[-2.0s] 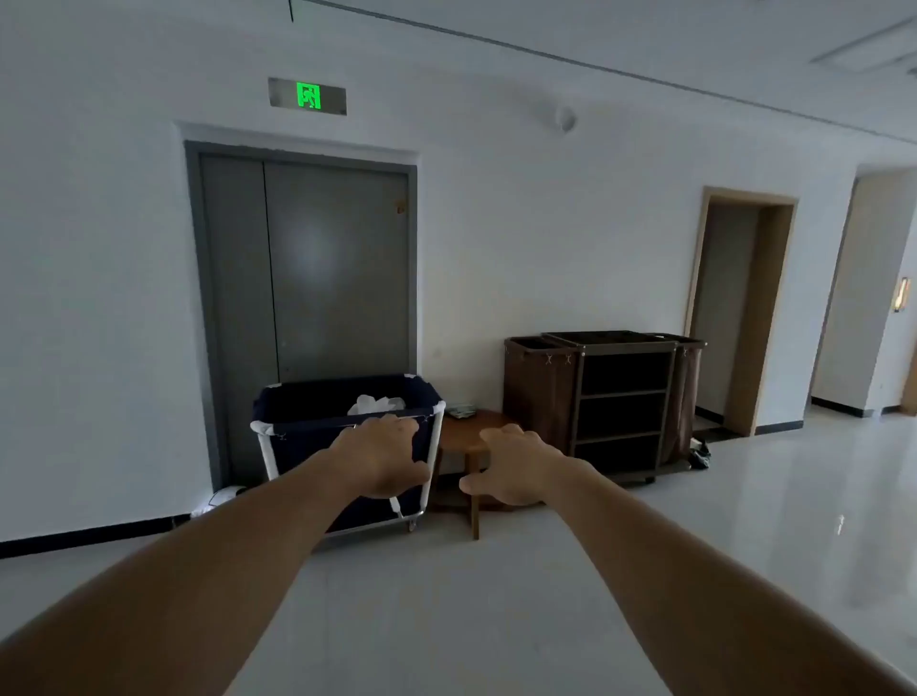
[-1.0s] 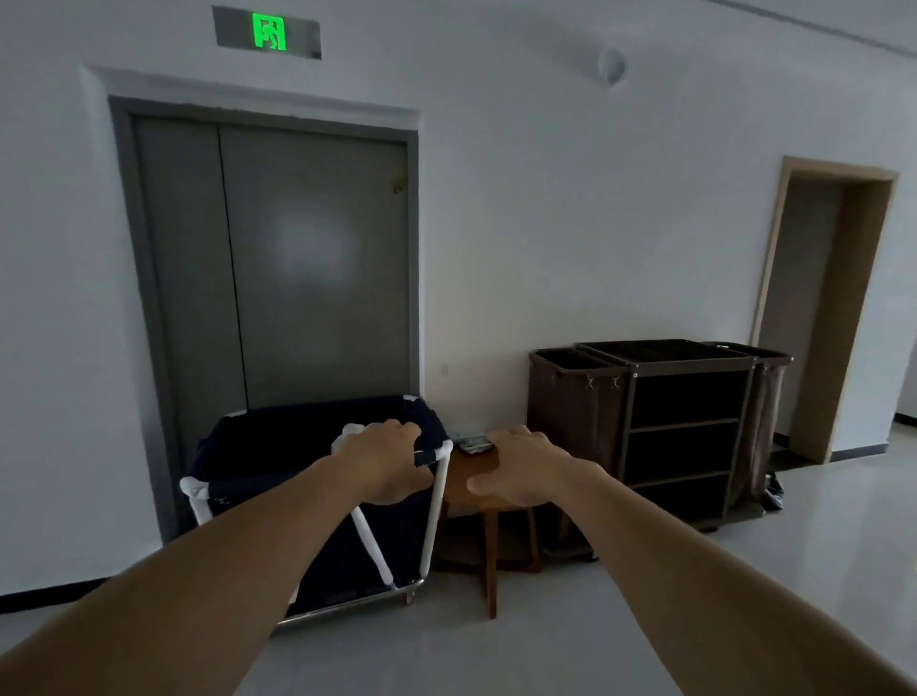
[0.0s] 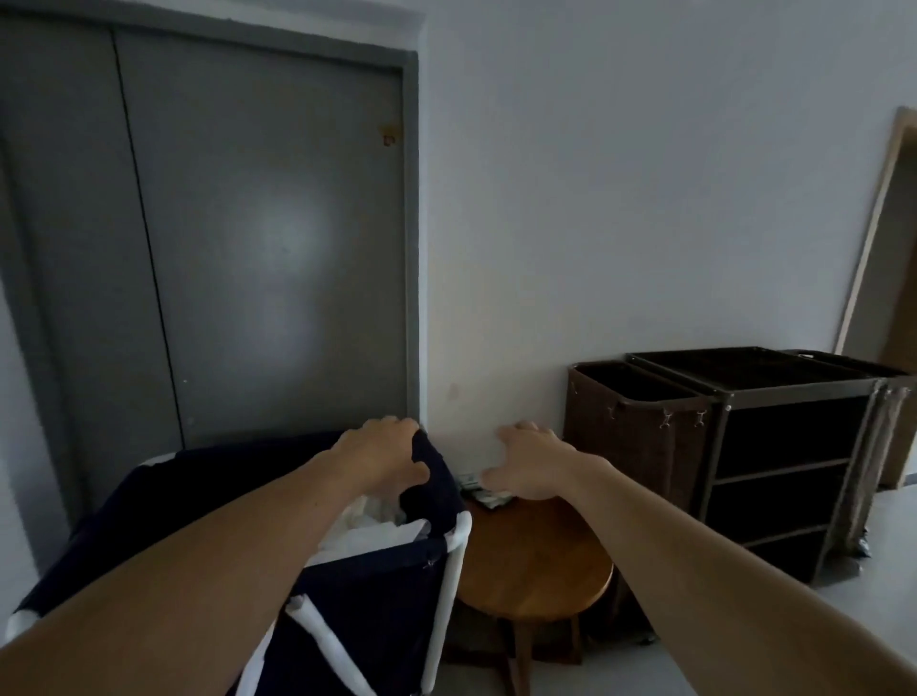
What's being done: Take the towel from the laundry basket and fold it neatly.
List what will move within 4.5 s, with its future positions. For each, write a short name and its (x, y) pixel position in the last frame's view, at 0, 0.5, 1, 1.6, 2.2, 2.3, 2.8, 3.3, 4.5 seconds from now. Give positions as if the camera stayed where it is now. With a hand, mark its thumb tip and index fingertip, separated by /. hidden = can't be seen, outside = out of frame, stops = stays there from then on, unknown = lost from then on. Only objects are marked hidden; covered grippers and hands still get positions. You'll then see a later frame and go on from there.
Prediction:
white towel: (370, 540) (370, 540) (370, 540) (370, 540) (370, 540) (348, 547) (356, 443) (409, 368) (542, 424)
left hand: (428, 464)/(415, 424) (406, 433)/(396, 414) (376, 446)/(368, 437) (347, 494)/(331, 492) (321, 552)/(308, 546) (322, 550)/(310, 541) (350, 482)/(333, 455) (408, 371)/(406, 363) (524, 431)/(513, 422)
right hand: (478, 474)/(496, 430) (433, 435)/(448, 413) (400, 443)/(410, 425) (364, 493)/(365, 485) (366, 563)/(362, 532) (366, 551)/(367, 543) (355, 444)/(355, 439) (408, 363)/(412, 343) (539, 404)/(538, 403)

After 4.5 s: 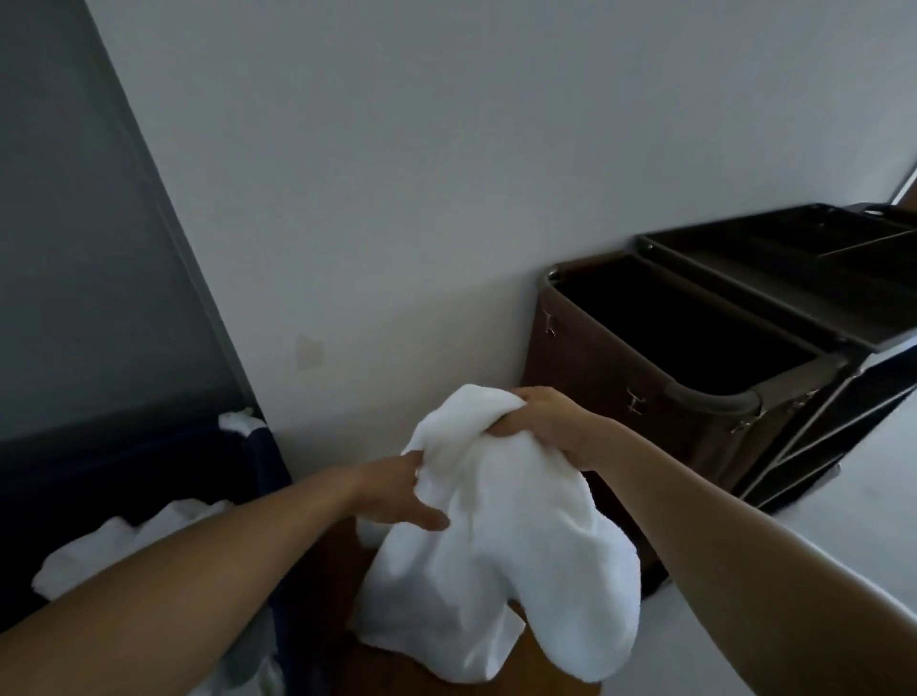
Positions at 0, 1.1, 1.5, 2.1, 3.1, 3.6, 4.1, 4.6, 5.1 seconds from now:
white towel: (499, 538) (584, 526) (572, 488) (560, 526) (607, 532) (600, 478) (658, 408) (676, 370) (741, 299)
left hand: (452, 517)/(427, 453) (487, 504)/(451, 459) (487, 391)/(482, 377) (478, 486)/(451, 436) (491, 485)/(482, 442) (475, 328)/(473, 338) (443, 484)/(424, 470) (525, 169)/(525, 211) (515, 373)/(529, 351)
right hand: (488, 437)/(485, 420) (503, 469)/(496, 448) (507, 399)/(481, 353) (469, 430)/(486, 429) (506, 388)/(514, 394) (573, 319)/(557, 338) (666, 98)/(636, 130) (557, 166)/(526, 199) outside/(707, 24)

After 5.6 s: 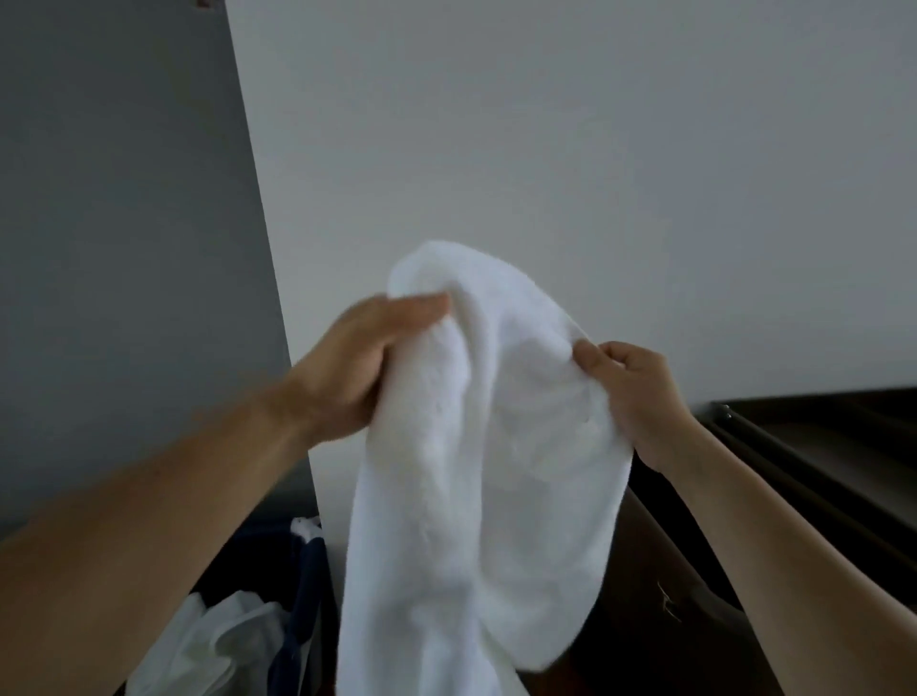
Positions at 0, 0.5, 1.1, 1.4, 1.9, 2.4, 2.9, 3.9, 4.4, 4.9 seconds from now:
white towel: (470, 481) (533, 603) (581, 558) (503, 599) (551, 564) (516, 690) (497, 674) (513, 644) (535, 612) (500, 642)
left hand: (442, 314)/(469, 330) (526, 480)/(506, 474) (474, 592)/(459, 609) (519, 414)/(483, 454) (477, 508)/(493, 515) (511, 568)/(490, 563) (511, 493)/(494, 517) (443, 511)/(440, 520) (402, 492)/(406, 510) (502, 467)/(492, 494)
right hand: (572, 343)/(578, 380) (533, 446)/(519, 395) (584, 370)/(600, 381) (497, 516)/(493, 446) (589, 342)/(595, 355) (503, 557)/(512, 555) (482, 567)/(481, 498) (520, 502)/(541, 510) (561, 479)/(573, 484) (506, 451)/(508, 444)

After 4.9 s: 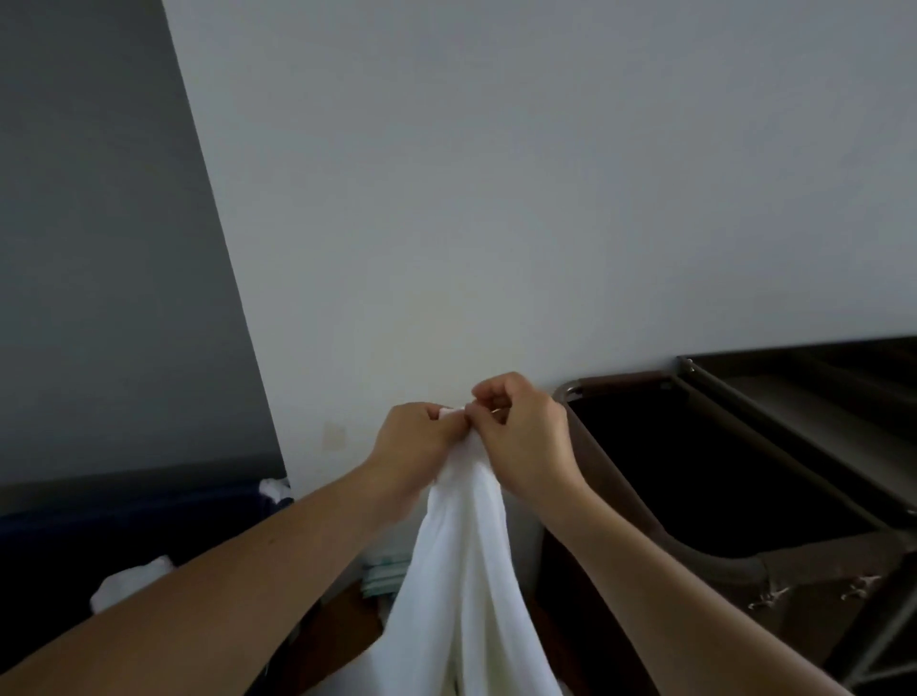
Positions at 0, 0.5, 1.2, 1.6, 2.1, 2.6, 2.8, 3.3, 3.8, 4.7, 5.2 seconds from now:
white towel: (461, 588) (469, 585) (468, 607) (461, 585) (434, 388) (438, 423) (432, 423) (405, 424) (409, 437) (430, 468) (435, 485)
left hand: (466, 420)/(455, 447) (453, 458)/(471, 463) (477, 501)/(483, 499) (464, 448)/(448, 474) (364, 131)/(369, 161) (366, 156)/(392, 168) (372, 137)/(400, 156) (382, 102)/(355, 141) (407, 136)/(380, 174) (372, 169)/(383, 191) (263, 196)/(262, 166)
right hand: (470, 404)/(471, 396) (481, 442)/(461, 434) (452, 470)/(466, 466) (453, 442)/(464, 430) (493, 289)/(498, 309) (552, 359)/(555, 355) (565, 357)/(576, 351) (490, 450)/(474, 445) (489, 484)/(504, 503) (546, 487)/(544, 489) (562, 442)/(572, 465)

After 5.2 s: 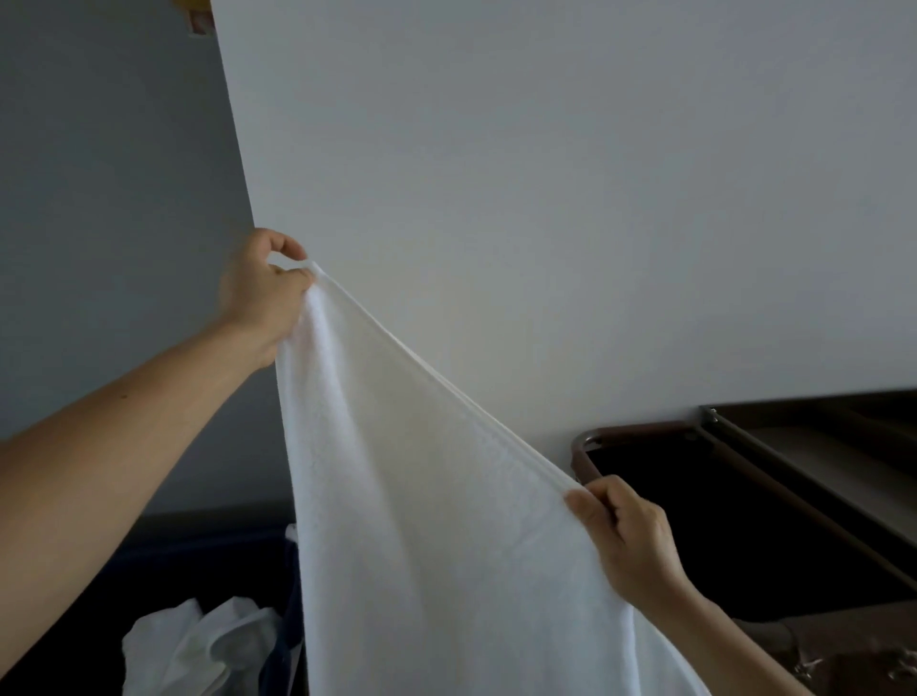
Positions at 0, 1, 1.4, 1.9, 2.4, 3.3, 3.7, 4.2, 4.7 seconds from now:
white towel: (444, 531) (451, 527) (453, 540) (507, 581) (458, 571) (447, 512) (437, 523) (446, 515) (498, 556)
left hand: (303, 272)/(304, 250) (333, 279)/(371, 270) (331, 301)/(365, 299) (479, 462)/(496, 438) (454, 396)/(437, 415) (413, 305)/(405, 316) (398, 316)/(388, 326) (370, 326)/(357, 338) (358, 399)/(351, 409)
right hand: (567, 492)/(577, 515) (572, 525)/(585, 539) (568, 509)/(573, 524) (469, 434)/(482, 443) (522, 516)/(532, 489) (547, 528)/(561, 524) (596, 543)/(598, 549) (643, 499)/(640, 517) (636, 416)/(610, 418)

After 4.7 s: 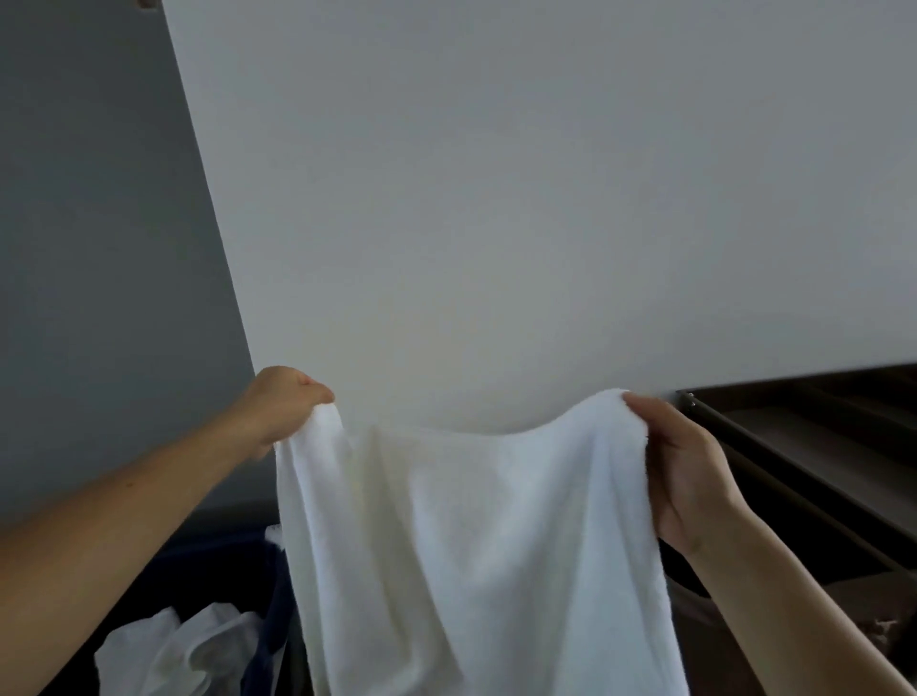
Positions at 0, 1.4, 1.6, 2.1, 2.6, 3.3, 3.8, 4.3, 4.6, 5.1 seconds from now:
white towel: (480, 552) (480, 593) (467, 564) (426, 487) (404, 510) (350, 551) (344, 608) (373, 604) (403, 604) (417, 553)
left hand: (332, 396)/(325, 407) (454, 467)/(458, 456) (412, 395)/(416, 377) (346, 292)/(358, 268) (225, 338)/(225, 318) (208, 390)/(204, 424) (245, 477)/(268, 475) (245, 436)/(256, 444) (268, 415)/(263, 422) (265, 351)/(254, 350)
right hand: (616, 405)/(590, 408) (504, 479)/(471, 484) (509, 510)/(507, 489) (573, 532)/(568, 525) (516, 359)/(543, 384) (502, 381)/(495, 410) (517, 431)/(515, 451) (523, 470)/(539, 467) (557, 424)/(566, 412) (535, 356)/(545, 353)

